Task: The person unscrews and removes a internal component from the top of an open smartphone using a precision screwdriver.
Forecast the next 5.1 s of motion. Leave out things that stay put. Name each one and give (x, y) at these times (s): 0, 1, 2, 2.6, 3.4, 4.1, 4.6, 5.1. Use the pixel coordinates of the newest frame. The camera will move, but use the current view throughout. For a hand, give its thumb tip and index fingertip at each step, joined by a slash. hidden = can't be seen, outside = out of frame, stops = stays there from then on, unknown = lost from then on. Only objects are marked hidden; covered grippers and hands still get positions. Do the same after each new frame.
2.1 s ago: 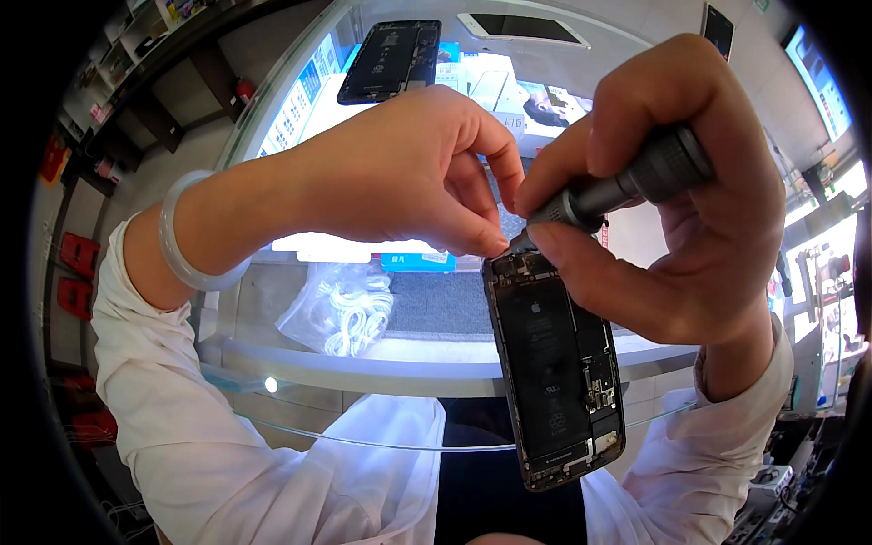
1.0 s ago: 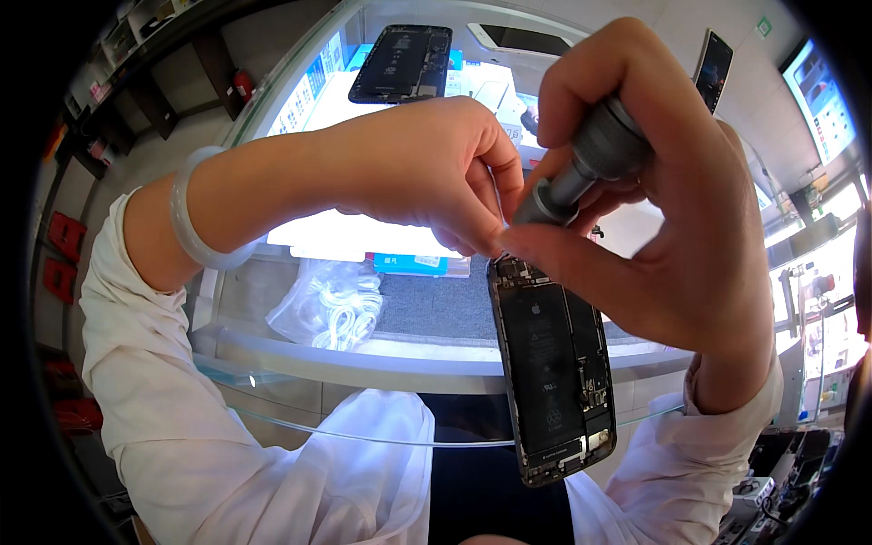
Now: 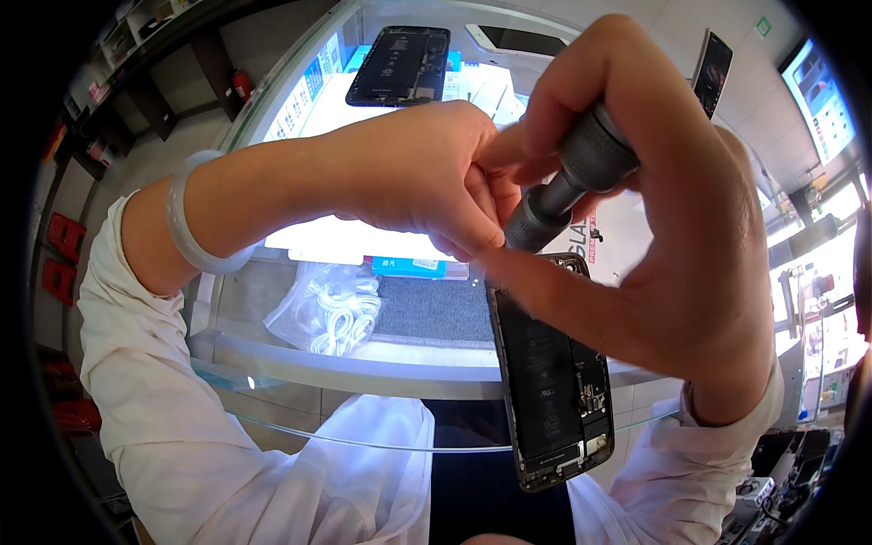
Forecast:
gray precision screwdriver: (565, 187) (572, 191) (555, 205) (649, 101) (591, 102) (591, 97) (624, 90) (624, 88)
open smartphone with exposed battery: (550, 373) (463, 387) (533, 372) (541, 367) (544, 356) stops
left hand: (496, 257)/(497, 230) (496, 262)/(491, 228) (385, 388)/(469, 357) (378, 377)/(504, 352) (434, 20)/(458, 14) (455, 57)/(470, 39) (486, 161)/(480, 137) (482, 155)/(478, 140)
right hand: (510, 236)/(537, 142) (528, 246)/(574, 176) (545, 248)/(560, 162) (609, 91)/(652, 42) (568, 115)/(606, 67) (567, 106)/(592, 60) (611, 91)/(630, 47) (592, 82)/(637, 52)

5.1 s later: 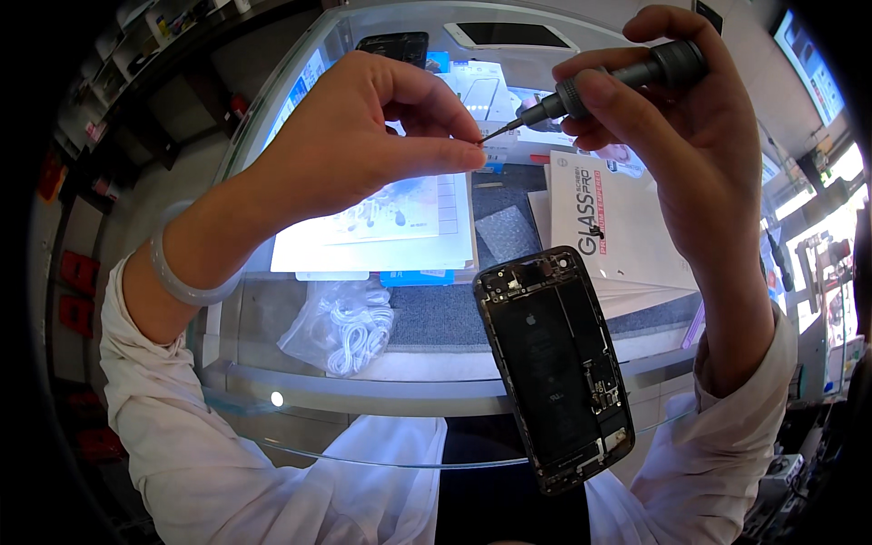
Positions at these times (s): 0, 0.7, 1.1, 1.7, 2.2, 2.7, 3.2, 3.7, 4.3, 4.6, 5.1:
gray precision screwdriver: (616, 82) (615, 86) (618, 88) (618, 94) (618, 98) (614, 104) (600, 174) (594, 176) (527, 177) (542, 153) (534, 183)
left hand: (475, 169)/(470, 153) (472, 175)/(466, 157) (474, 180)/(469, 159) (468, 186)/(463, 163) (465, 189)/(461, 168) (470, 189)/(464, 172) (479, 260)/(463, 250) (470, 270)/(464, 258) (418, 308)/(470, 266) (439, 304)/(466, 287) (416, 288)/(454, 280)
right hand: (580, 80)/(626, 39) (569, 100)/(618, 42) (581, 106)/(629, 35) (565, 111)/(622, 36) (556, 123)/(613, 44) (561, 139)/(616, 56) (561, 178)/(616, 93) (546, 185)/(599, 98) (502, 185)/(530, 90) (501, 187)/(528, 91) (497, 198)/(523, 105)

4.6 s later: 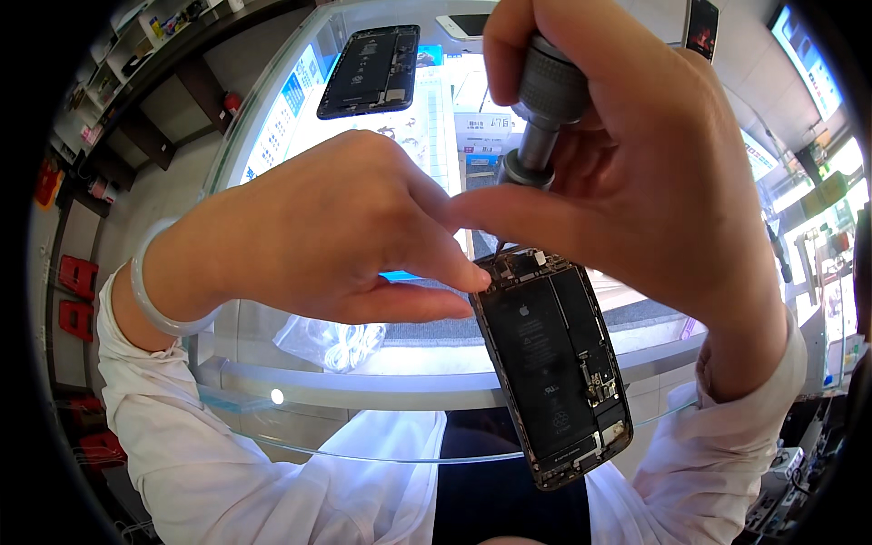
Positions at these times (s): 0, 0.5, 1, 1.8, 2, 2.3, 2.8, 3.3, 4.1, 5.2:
gray precision screwdriver: (538, 140) (531, 173) (529, 160) (547, 78) (547, 79) (586, 68) (589, 68) (603, 64) (613, 67) (626, 140)
open smartphone with exposed battery: (550, 364) (550, 364) (543, 365) (519, 378) stops
left hand: (432, 303)/(460, 285) (408, 286)/(447, 278) (410, 296)/(442, 282) (440, 299)/(477, 273) (442, 162)/(449, 149) (438, 159)/(449, 132) (446, 164)/(445, 149) (450, 163)/(444, 147) (448, 165)/(443, 151) (462, 251)/(466, 231)
right hand: (495, 178)/(521, 73) (490, 190)/(516, 87) (500, 198)/(528, 98) (513, 102)/(545, 52) (519, 101)/(548, 49) (543, 70)/(589, 24) (542, 78)/(590, 19) (553, 64)/(604, 14) (576, 68)/(621, 5) (572, 139)/(638, 52)

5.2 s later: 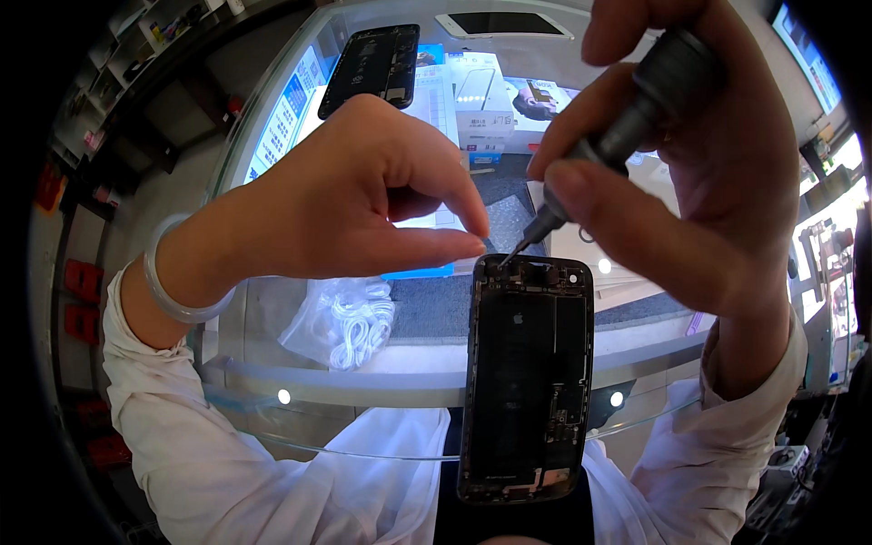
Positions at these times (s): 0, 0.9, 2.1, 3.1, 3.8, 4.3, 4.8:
gray precision screwdriver: (620, 139) (585, 181) (548, 183) (696, 117) (628, 104) (608, 339) (600, 348)
open smartphone with exposed battery: (527, 377) (527, 377) (527, 377) (527, 377) (542, 390) stops
left hand: (463, 251)/(466, 231) (450, 287)/(453, 271) (448, 303)/(442, 264) (451, 308)/(463, 272) (436, 365)/(501, 295) (460, 362)/(495, 288) (463, 358)/(485, 287)
right hand: (567, 139)/(630, 50) (539, 173)/(585, 89) (504, 180)/(510, 99) (615, 109)/(630, 54) (576, 128)/(563, 83) (610, 317)/(549, 298) (601, 322)/(545, 297)

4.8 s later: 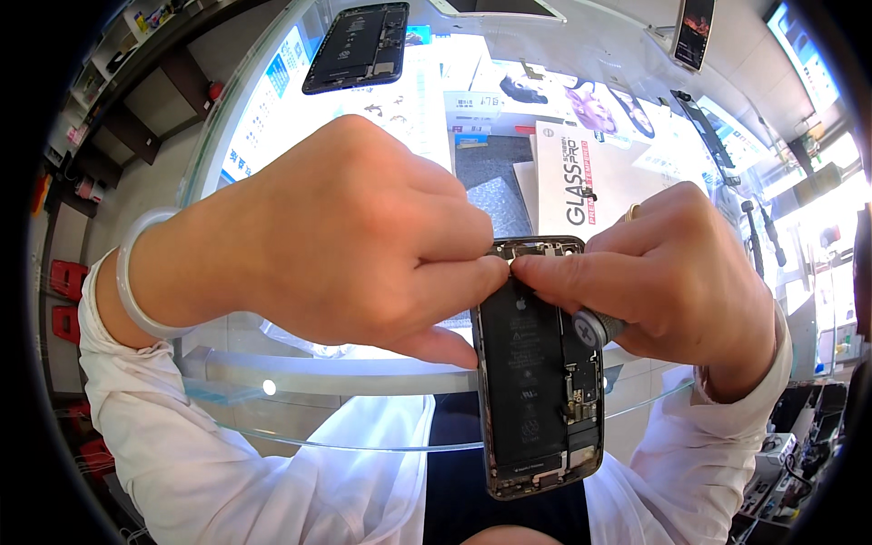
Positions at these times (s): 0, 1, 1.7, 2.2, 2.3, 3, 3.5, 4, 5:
gray precision screwdriver: (599, 324) (656, 242) (714, 124) (694, 90) (686, 78) (646, 163) (618, 183) (649, 204) (607, 282)
small black flex cable component: (587, 192) (587, 192) (587, 192) (587, 192) (587, 192) (587, 192) (577, 191) (577, 222) (524, 253)
left hand: (454, 336)/(478, 258) (444, 362)/(503, 275) (444, 359)/(497, 278) (439, 365)/(495, 286) (447, 351)/(491, 280) (467, 232)/(414, 198) (458, 266)/(478, 208) (456, 268)/(486, 208) (449, 284)/(484, 250)
right hand: (599, 298)/(541, 270) (615, 197)/(574, 173) (659, 105)/(652, 85) (651, 83)/(650, 72) (651, 72)/(651, 62) (612, 179)/(616, 162) (587, 204)/(589, 181) (587, 236)/(592, 206) (571, 270)/(550, 252)

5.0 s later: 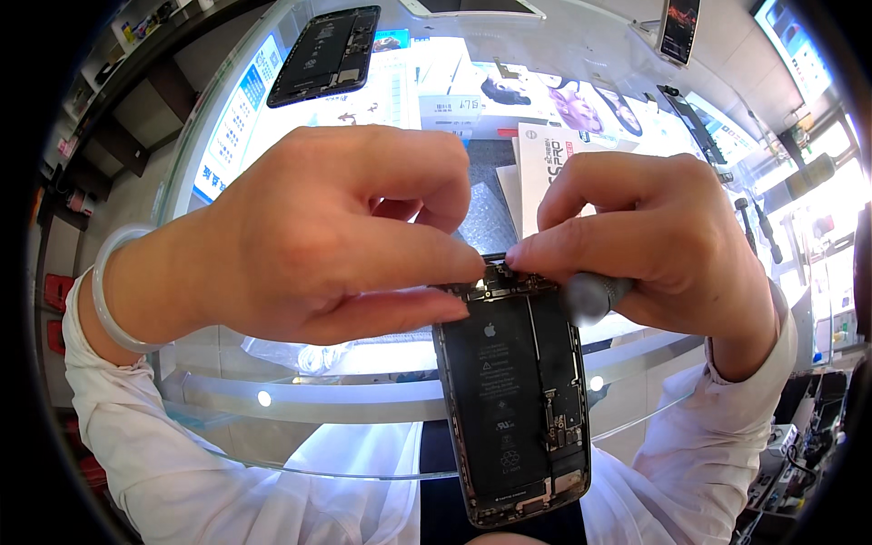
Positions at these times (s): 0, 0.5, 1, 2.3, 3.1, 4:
gray precision screwdriver: (597, 294) (589, 284) (584, 267) (576, 298) (616, 341) (636, 333)
small black flex cable component: (501, 268) (505, 272) (510, 270) (501, 273) (533, 279) (530, 279)
left hand: (423, 302)/(459, 265) (424, 305)/(463, 263) (465, 279)/(482, 252) (480, 262)/(477, 248) (457, 308)/(502, 277) (454, 320)/(500, 279)
right hand: (557, 282)/(532, 265) (550, 273)/(532, 255) (570, 260)/(540, 248) (547, 274)/(538, 257) (572, 293)/(572, 268) (572, 305)/(563, 283)

